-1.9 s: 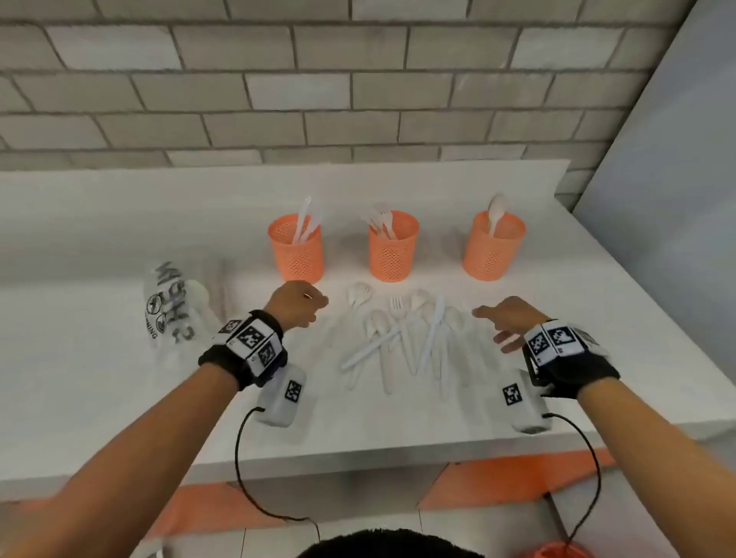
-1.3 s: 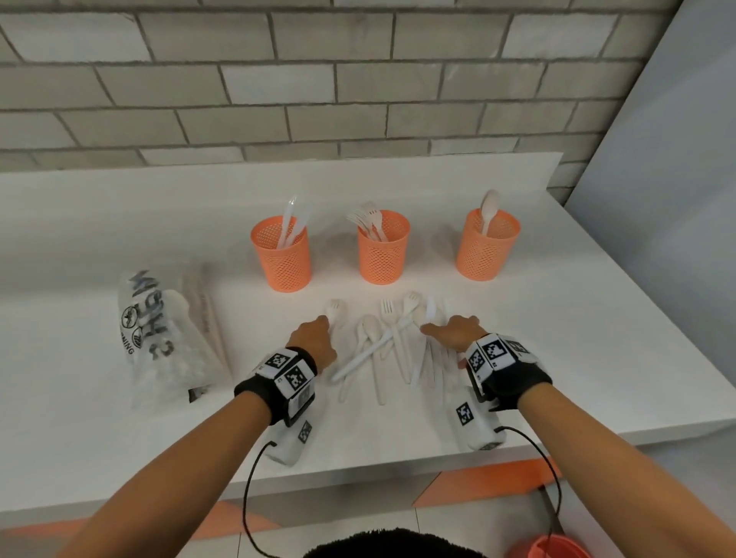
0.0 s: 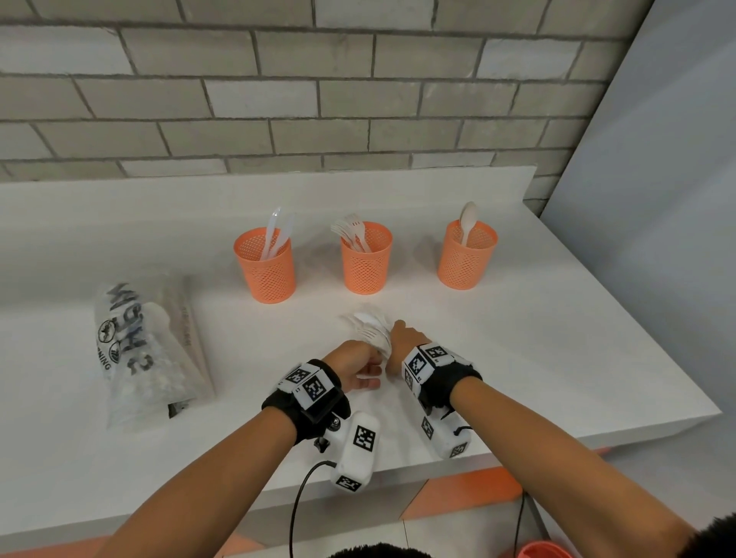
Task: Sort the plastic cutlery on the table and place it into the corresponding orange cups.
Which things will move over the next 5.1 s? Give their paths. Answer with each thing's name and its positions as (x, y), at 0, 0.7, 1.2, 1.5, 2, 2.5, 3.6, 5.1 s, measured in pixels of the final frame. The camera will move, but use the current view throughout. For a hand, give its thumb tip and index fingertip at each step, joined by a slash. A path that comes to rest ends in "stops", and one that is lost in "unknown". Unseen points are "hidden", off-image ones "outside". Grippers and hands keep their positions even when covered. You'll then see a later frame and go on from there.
bunch of white plastic cutlery: (373, 334) (411, 262) (401, 230) (390, 234) (388, 241) (399, 254) (403, 245) (372, 255)
white plastic knives: hidden hidden hidden hidden hidden hidden (411, 182) (262, 163)
left hand: (377, 361)/(387, 357) (359, 305)/(370, 304) (349, 289)/(381, 289) (355, 288)/(388, 289) (363, 308)/(381, 312) (349, 204)/(348, 202) (324, 161)/(338, 174) (247, 165)/(262, 170)
right hand: (395, 363)/(398, 337) (396, 288)/(390, 284) (363, 252)/(365, 250) (361, 257)/(357, 252) (355, 254)/(354, 261) (375, 265)/(381, 274) (382, 265)/(388, 264) (346, 281)/(342, 269)

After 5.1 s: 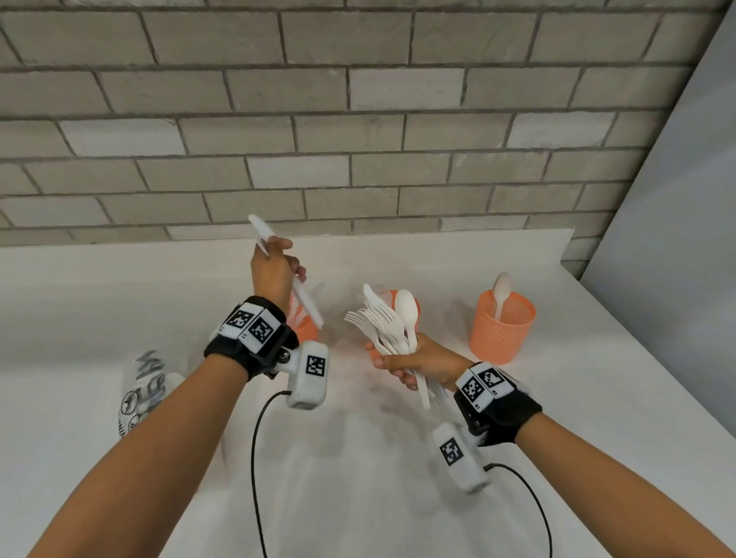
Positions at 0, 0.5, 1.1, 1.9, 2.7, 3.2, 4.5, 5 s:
bunch of white plastic cutlery: (398, 334) (392, 325) (387, 322) (393, 319) (391, 318) (368, 321) (401, 318) (416, 321)
white plastic knives: (285, 269) (332, 283) (326, 279) (260, 240) (288, 303) stops
left hand: (277, 242)/(291, 248) (362, 285)/(361, 288) (361, 266)/(347, 277) (255, 208)/(268, 216) (296, 262)/(287, 248) (382, 309)/(394, 313) (397, 299)/(374, 293) (387, 300)/(376, 292)
right hand: (370, 362)/(366, 349) (366, 345)/(360, 343) (365, 338)/(358, 335) (365, 328)/(362, 332) (360, 332)/(369, 333) (342, 336)/(347, 345) (383, 338)/(396, 328) (401, 316)/(403, 336)

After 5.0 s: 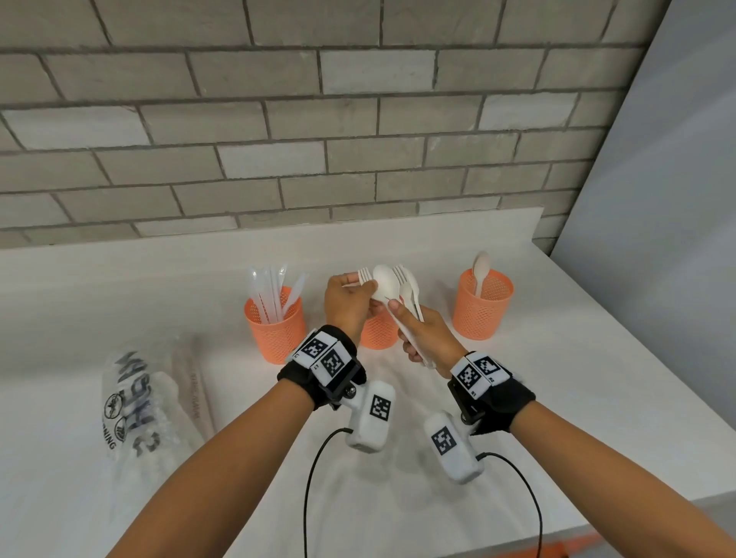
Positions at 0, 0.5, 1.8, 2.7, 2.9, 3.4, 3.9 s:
bunch of white plastic cutlery: (404, 301) (414, 297) (430, 297) (420, 297) (419, 297) (443, 291) (524, 231)
white plastic forks: (363, 280) (361, 301) (363, 282) (374, 292) (373, 292) (398, 299) (362, 253)
left hand: (373, 283)/(362, 277) (342, 277)/(358, 274) (379, 276)/(388, 278) (395, 276)/(399, 289) (394, 275)/(396, 291) (395, 275)/(409, 280) (366, 208)/(372, 226)
right hand: (389, 298)/(392, 317) (412, 286)/(399, 306) (417, 296)/(400, 300) (406, 292)/(393, 306) (405, 291)/(391, 304) (430, 287)/(422, 303) (500, 216)/(498, 237)

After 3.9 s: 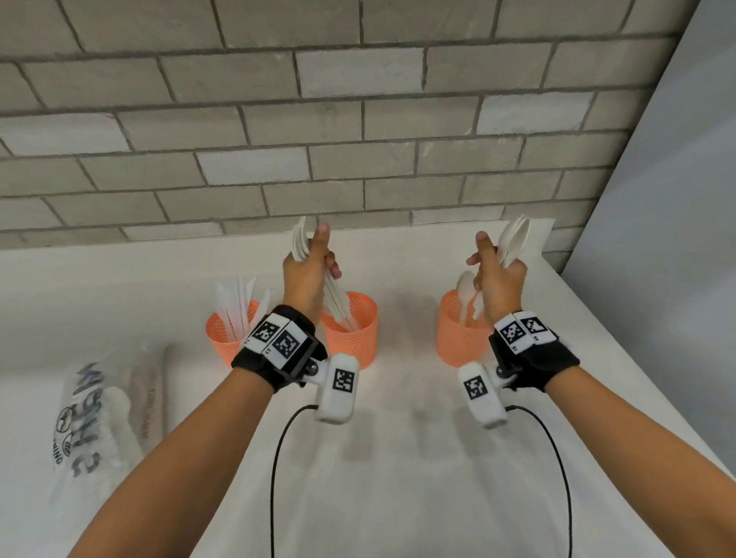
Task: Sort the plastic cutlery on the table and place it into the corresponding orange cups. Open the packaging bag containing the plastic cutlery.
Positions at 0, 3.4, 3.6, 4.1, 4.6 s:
bunch of white plastic cutlery: (504, 255) (476, 302) stops
white plastic forks: (320, 274) (339, 311) stops

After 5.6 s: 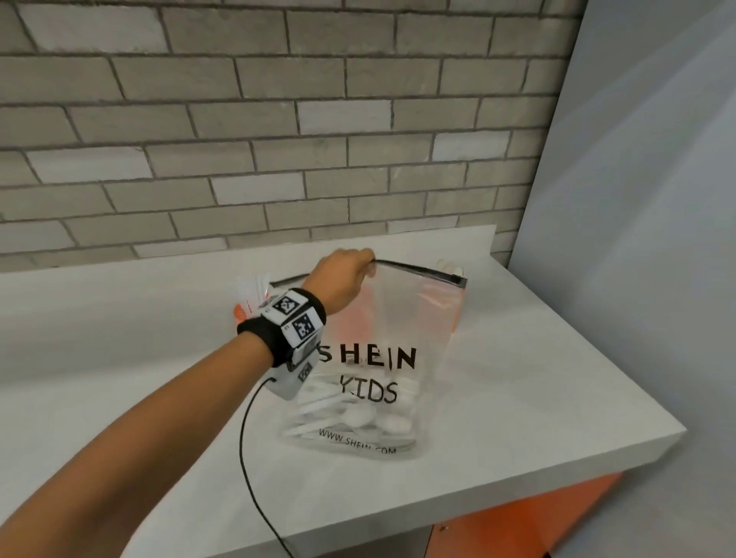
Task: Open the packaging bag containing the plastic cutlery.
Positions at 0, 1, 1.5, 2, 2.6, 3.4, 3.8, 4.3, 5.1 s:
clear printed zip bag of cutlery: hidden hidden (382, 348) (378, 344) (382, 339) (382, 343) (380, 354) (379, 375) (389, 386)

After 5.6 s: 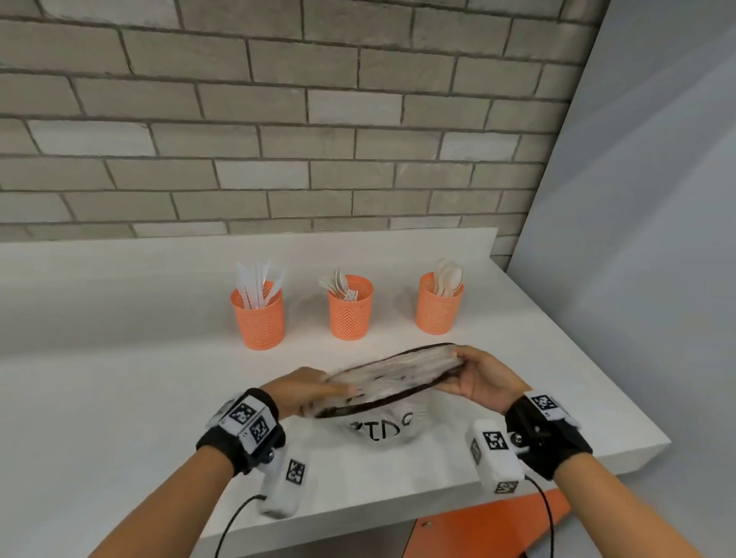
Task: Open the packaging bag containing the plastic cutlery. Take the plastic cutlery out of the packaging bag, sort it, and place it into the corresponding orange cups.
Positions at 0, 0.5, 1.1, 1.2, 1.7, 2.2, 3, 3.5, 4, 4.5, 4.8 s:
clear printed zip bag of cutlery: (385, 397) (367, 398) (385, 384) (388, 385) (375, 393) (395, 409) (391, 382) (381, 385) (369, 351) (372, 373) (373, 379)
left hand: (361, 388)/(340, 398) (306, 349)/(320, 361) (328, 371)/(336, 358) (342, 373)/(350, 368) (322, 397)/(326, 396) (384, 425)/(369, 442) (328, 372)/(338, 362) (331, 372)/(348, 372) (308, 345)/(325, 338) (337, 370)/(355, 363) (346, 346)/(352, 346)
right hand: (439, 351)/(429, 351) (396, 393)/(409, 395) (424, 353)/(446, 343) (415, 362)/(432, 358) (431, 364)/(413, 354) (392, 404)/(432, 348) (450, 361)/(431, 355) (438, 383)/(408, 371) (432, 342)/(404, 330) (410, 365)/(391, 369) (416, 361)/(396, 361)

